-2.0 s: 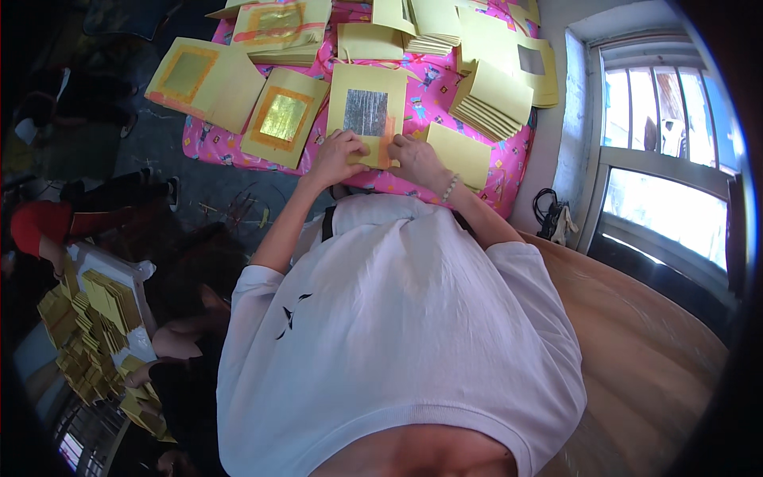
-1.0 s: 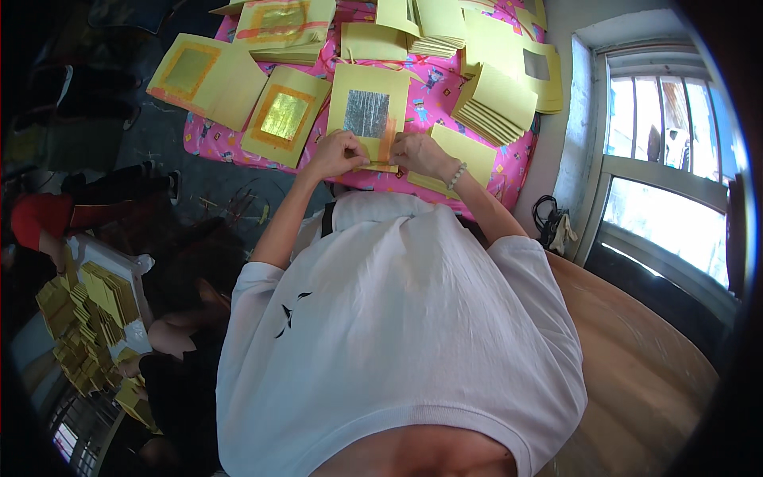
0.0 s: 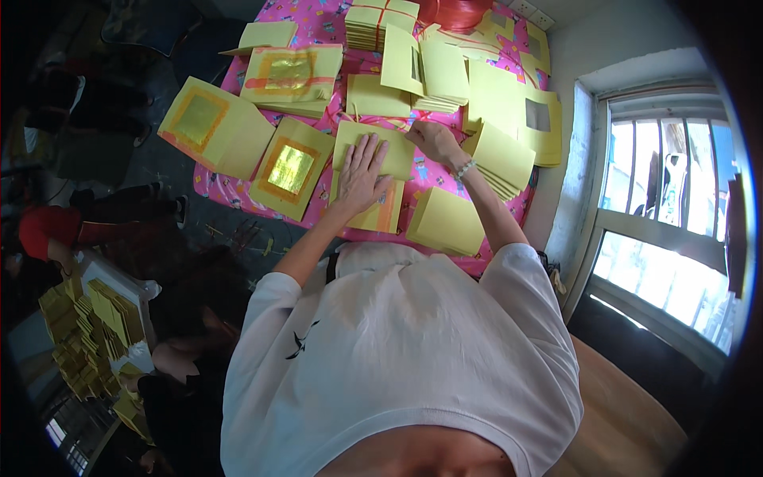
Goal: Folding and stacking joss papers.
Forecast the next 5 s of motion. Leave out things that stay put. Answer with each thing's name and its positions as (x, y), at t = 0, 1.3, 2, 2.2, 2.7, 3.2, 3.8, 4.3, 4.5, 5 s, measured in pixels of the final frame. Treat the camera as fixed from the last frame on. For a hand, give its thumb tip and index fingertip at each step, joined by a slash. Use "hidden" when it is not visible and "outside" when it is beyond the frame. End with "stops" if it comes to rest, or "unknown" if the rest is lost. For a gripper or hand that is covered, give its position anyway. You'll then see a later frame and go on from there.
right hand: (407, 135)/(415, 136) (382, 139)/(376, 129) (381, 136)/(374, 129) (382, 134)/(377, 127) (415, 142)/(411, 138) (392, 183)/(398, 179) (390, 179)/(398, 174) (391, 180)/(400, 175) (393, 179)/(402, 171) (385, 177)/(392, 166)

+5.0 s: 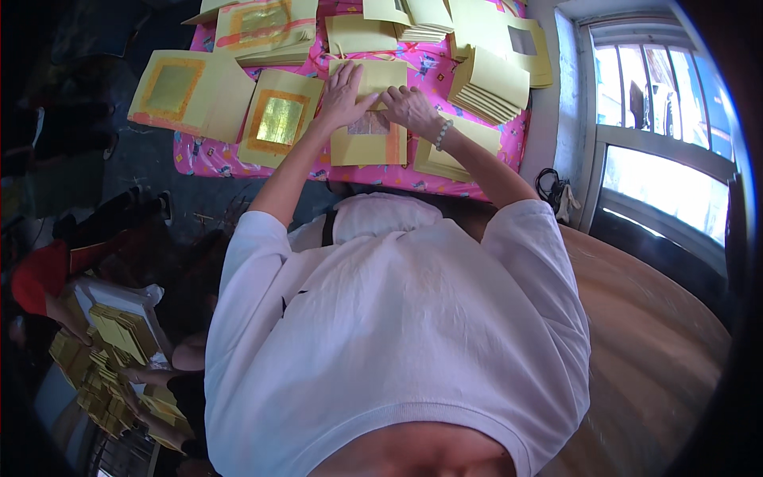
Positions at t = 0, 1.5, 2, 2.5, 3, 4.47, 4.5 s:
folded yellow joss paper bundle: (368, 86) (462, 134) (450, 144) (442, 143) stops
left hand: (376, 96)/(360, 61) (441, 159)/(423, 148) (429, 158)/(424, 160) (422, 157)/(420, 160) (418, 163)/(418, 158) (434, 181)/(426, 163) (434, 181)/(426, 164)
right hand: (383, 112)/(389, 99) (469, 118)/(465, 116) (459, 135)/(460, 122) (455, 165)/(454, 141) (455, 172)/(454, 147) stops

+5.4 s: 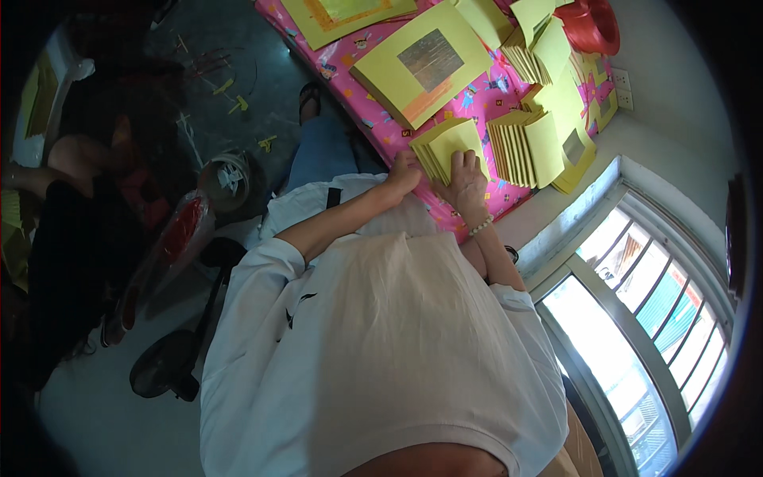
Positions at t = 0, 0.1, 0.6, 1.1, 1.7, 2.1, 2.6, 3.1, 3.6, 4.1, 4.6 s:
folded yellow joss paper bundle: (454, 148) (456, 148) (460, 151) (477, 164) stops
silver-foil joss paper bunch: (429, 61) (429, 61) (429, 61) (429, 62) (427, 62) (429, 59) (437, 54) (432, 54) (457, 29) (462, 39) (463, 39)
left hand: (418, 173)/(416, 149) (420, 170)/(421, 154) (410, 148)/(413, 140) (377, 110)/(397, 89) (388, 100)/(384, 88) (388, 96)/(383, 87) (398, 30)/(390, 30) (403, 40)/(416, 2) (448, 54)/(438, 50) (455, 51)/(450, 55) (454, 52)/(451, 57)
right hand: (437, 181)/(456, 162) (436, 180)/(456, 162) (444, 175)/(468, 157) (404, 132)/(425, 113) (410, 120)/(416, 118) (414, 113)/(419, 114) (451, 108)/(459, 111) (445, 79)/(445, 80) (430, 84)/(467, 62) (446, 78)/(474, 69) (449, 80)/(475, 70)

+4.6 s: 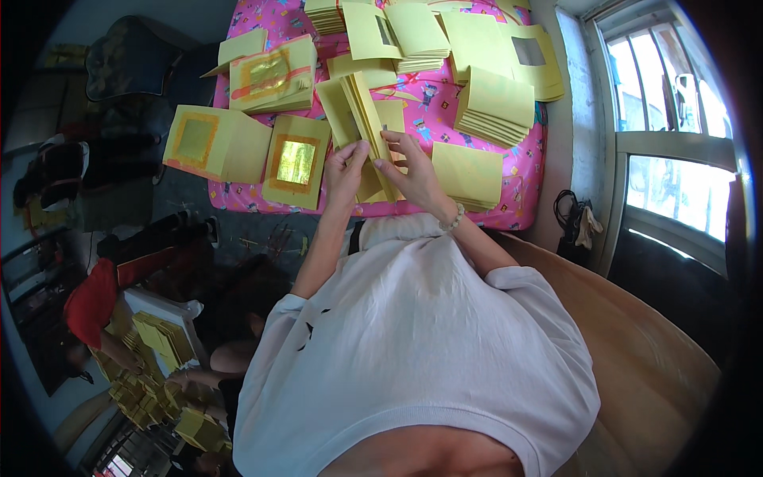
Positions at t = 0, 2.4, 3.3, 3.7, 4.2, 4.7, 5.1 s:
silver-foil joss paper bunch: (356, 129) (338, 164) (347, 164) stops
left hand: (363, 143)/(370, 141) (312, 184)/(316, 181) (312, 179)/(331, 175) (312, 185)/(328, 181) (315, 182)/(332, 172) stops
right hand: (378, 164)/(385, 135) (544, 58)/(550, 54) (448, 52)/(474, 44) (446, 54)/(474, 46) (462, 49)/(470, 55) stops

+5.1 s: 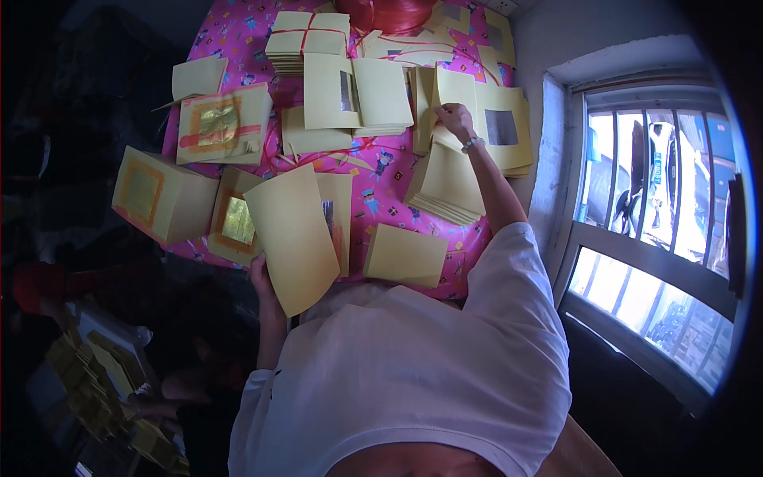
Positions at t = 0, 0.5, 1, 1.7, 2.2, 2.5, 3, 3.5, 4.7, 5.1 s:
silver-foil joss paper bunch: (293, 237) (292, 240) (251, 242) (251, 264) (254, 261) (233, 268) (248, 265) (263, 264) (246, 256) (246, 262)
plain yellow paper sheets: (454, 104) (446, 86) (382, 114) (307, 236) (324, 232) (325, 188) (317, 218) stops
single silver-foil joss sheet: hidden hidden hidden hidden hidden hidden hidden hidden (519, 101) (511, 121)
left hand: (258, 254)/(275, 241) (258, 254)/(274, 240) (224, 261)/(240, 245) (226, 277)/(239, 266) (226, 277)/(238, 263) (215, 282)/(221, 267) (235, 272)/(244, 273) (256, 265)/(265, 267) (211, 268)/(219, 266) (214, 274)/(223, 274)
right hand: (435, 107)/(435, 113) (444, 82)/(446, 86) (400, 151)/(399, 140) (321, 257)/(316, 242) (333, 250)/(333, 238) (320, 223)/(319, 214) (270, 279)/(268, 247) (276, 298)/(267, 260) (541, 112)/(542, 111) (526, 129)/(530, 128)

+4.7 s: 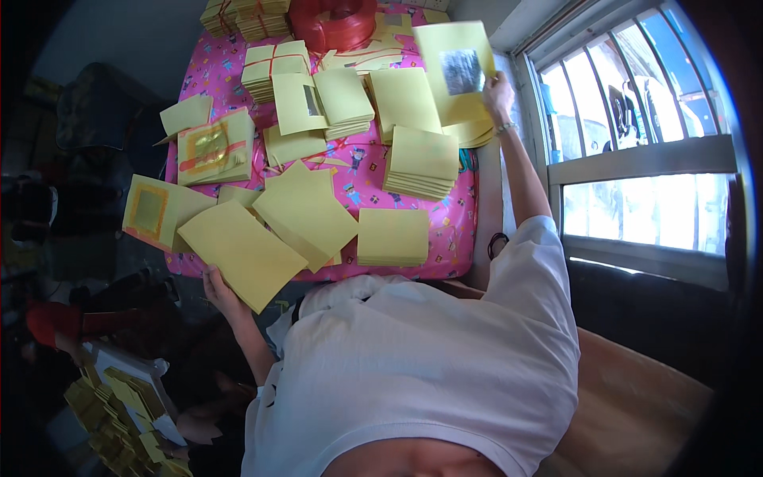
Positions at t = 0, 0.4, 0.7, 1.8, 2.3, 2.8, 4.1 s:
silver-foil joss paper bunch: (242, 253) (243, 260) (244, 266) (283, 240) (308, 226) (290, 217) (300, 222)
plain yellow paper sheets: (305, 213) (305, 213) (305, 213) (310, 212) (303, 220) (278, 217) (290, 227)
single silver-foil joss sheet: (459, 72) (467, 97) (454, 107) (445, 114) stops
left hand: (212, 266)/(219, 265) (215, 272)/(223, 272) (216, 279)/(225, 282) (282, 227)/(279, 231) (275, 221)/(259, 219) (260, 225)/(252, 215) (280, 237)/(277, 228)
right hand: (485, 76)/(488, 77) (484, 103)/(488, 101) (476, 109)/(478, 105) (337, 206)/(343, 192) (336, 202)/(340, 194) (328, 205)/(325, 200) (321, 222)/(319, 210)

